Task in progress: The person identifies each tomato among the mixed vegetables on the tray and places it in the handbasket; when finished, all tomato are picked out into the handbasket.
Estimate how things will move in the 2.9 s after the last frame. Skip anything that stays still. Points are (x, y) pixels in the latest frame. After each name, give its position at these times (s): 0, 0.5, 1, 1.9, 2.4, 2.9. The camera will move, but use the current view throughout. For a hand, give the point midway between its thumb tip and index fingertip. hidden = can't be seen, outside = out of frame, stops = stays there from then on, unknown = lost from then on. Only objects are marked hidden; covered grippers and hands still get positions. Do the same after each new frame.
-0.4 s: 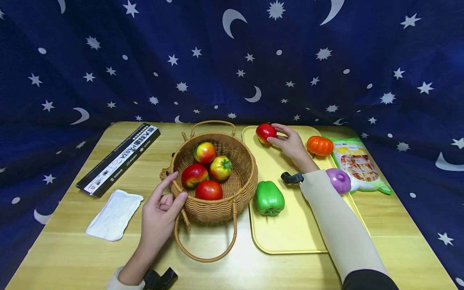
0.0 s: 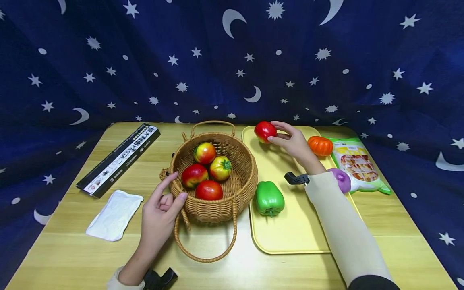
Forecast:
red tomato: (265, 131) (262, 128) (252, 127) (223, 133) (208, 155) (211, 164)
right hand: (276, 129) (274, 126) (264, 125) (232, 131) (214, 152) (214, 161)

